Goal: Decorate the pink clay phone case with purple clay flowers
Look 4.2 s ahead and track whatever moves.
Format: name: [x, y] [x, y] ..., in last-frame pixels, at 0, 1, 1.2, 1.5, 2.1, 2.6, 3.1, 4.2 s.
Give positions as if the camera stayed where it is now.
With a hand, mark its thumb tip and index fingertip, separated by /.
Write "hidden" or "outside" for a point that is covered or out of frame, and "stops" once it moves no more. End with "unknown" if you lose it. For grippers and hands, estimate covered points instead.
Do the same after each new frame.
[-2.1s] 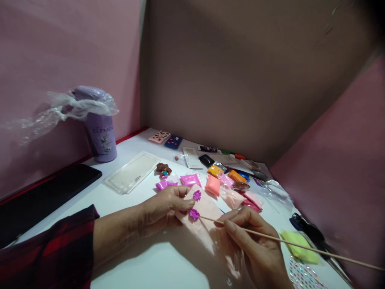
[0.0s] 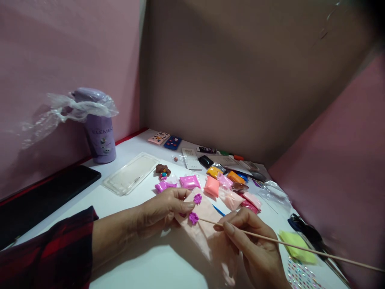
pink clay phone case with purple flowers: [207, 237] [208, 238] [207, 242] [204, 247] [200, 247] [197, 250] [197, 252] [197, 253]
long wooden skewer: [290, 245] [290, 248] [294, 246] [290, 244] [286, 244] [286, 243] [286, 242] [282, 236]
left hand: [199, 207]/[196, 205] [200, 202]/[198, 209] [201, 203]/[189, 212] [201, 205]/[187, 215] [201, 204]/[185, 214] [200, 205]/[185, 217] [200, 206]/[186, 219] [203, 208]/[190, 223]
right hand: [226, 222]/[229, 236] [232, 220]/[232, 230] [234, 220]/[232, 231] [228, 221]/[230, 238] [228, 223]/[230, 239] [224, 224]/[223, 235] [223, 225]/[222, 235] [221, 222]/[221, 235]

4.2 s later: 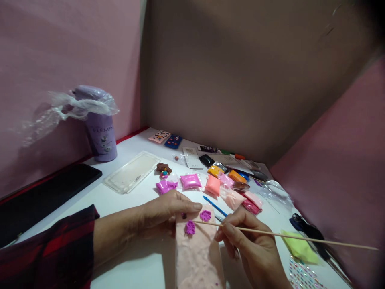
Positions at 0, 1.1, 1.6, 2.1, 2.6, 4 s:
long wooden skewer: [285, 235] [278, 231] [279, 231] [277, 230] [280, 230] [281, 232]

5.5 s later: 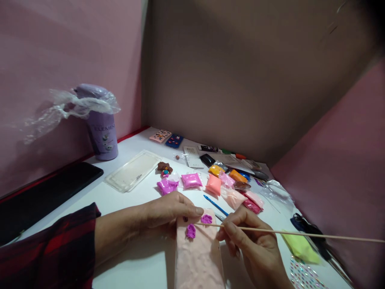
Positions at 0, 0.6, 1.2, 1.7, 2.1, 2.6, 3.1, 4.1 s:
pink clay phone case with purple flowers: [199, 254] [198, 255] [198, 254] [199, 255] [198, 255] [199, 256] [201, 247] [202, 249]
long wooden skewer: [289, 233] [291, 233] [291, 233] [287, 231] [284, 230] [284, 231] [263, 257] [261, 262]
left hand: [206, 212]/[190, 223] [206, 213]/[190, 222] [206, 212]/[190, 221] [207, 213]/[191, 223] [208, 213]/[190, 221] [207, 213]/[188, 221] [204, 203]/[188, 216] [206, 202]/[188, 217]
right hand: [224, 221]/[225, 234] [226, 221]/[226, 234] [226, 220]/[226, 232] [224, 219]/[223, 233] [223, 223]/[224, 234] [222, 222]/[224, 233] [234, 242]/[229, 245] [223, 238]/[218, 240]

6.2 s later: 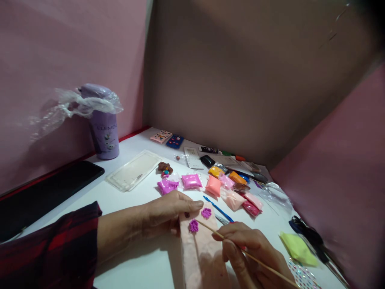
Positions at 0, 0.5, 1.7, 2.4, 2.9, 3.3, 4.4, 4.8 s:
long wooden skewer: [257, 261] [257, 262] [257, 263] [257, 263] [255, 264] [253, 266] [256, 267] [266, 207]
left hand: [204, 203]/[188, 217] [204, 203]/[189, 217] [203, 203]/[189, 215] [204, 204]/[190, 218] [205, 203]/[189, 216] [204, 204]/[190, 216] [207, 202]/[191, 218] [206, 194]/[198, 212]
right hand: [228, 242]/[225, 245] [225, 244]/[222, 247] [225, 243]/[223, 244] [225, 243]/[222, 244] [224, 245]/[222, 248] [223, 245]/[220, 249] [228, 249]/[225, 253] [255, 215]/[248, 236]

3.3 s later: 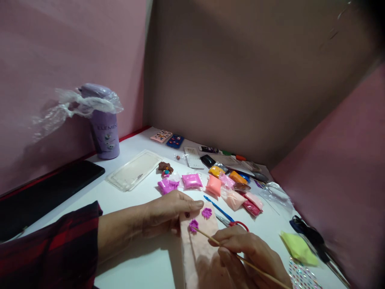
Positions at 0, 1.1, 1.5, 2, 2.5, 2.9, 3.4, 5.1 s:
pink clay phone case with purple flowers: [202, 248] [202, 248] [204, 245] [205, 236] [204, 233] [202, 221] [201, 186] [187, 171]
long wooden skewer: [253, 267] [255, 267] [268, 206] [232, 206] [238, 187] hidden hidden [252, 205]
red-handled scissors: [232, 223] [232, 223] [232, 223] [232, 223] [232, 223] [239, 220] [252, 193] [201, 218]
left hand: [204, 203]/[190, 216] [207, 202]/[191, 218] [205, 194]/[198, 212] [202, 189]/[202, 203] [200, 186]/[200, 202] [194, 178]/[194, 190] [182, 169]/[179, 170] [183, 163]/[186, 168]
right hand: [222, 245]/[220, 249] [228, 249]/[225, 253] [255, 215]/[247, 236] [229, 206]/[222, 199] [243, 196]/[238, 190] [247, 227]/[241, 232] [244, 218]/[244, 204] [193, 248]/[199, 239]

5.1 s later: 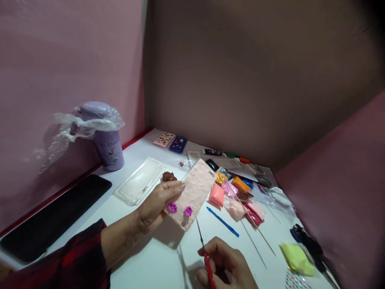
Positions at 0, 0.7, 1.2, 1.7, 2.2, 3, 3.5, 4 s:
red-handled scissors: [206, 255] [201, 256] [201, 255] [202, 257] [202, 256] [202, 254] [217, 237] [238, 214]
left hand: [187, 186]/[190, 190] [189, 187]/[188, 197] [190, 190]/[187, 199] [189, 187]/[190, 195] [188, 187]/[194, 191] [189, 188]/[187, 198] [183, 183]/[188, 184] [189, 194]/[199, 191]
right hand: [198, 272]/[203, 262] [193, 272]/[198, 264] [192, 269]/[198, 263] [193, 271]/[198, 265] [191, 267]/[199, 264] [193, 266]/[199, 262] unknown

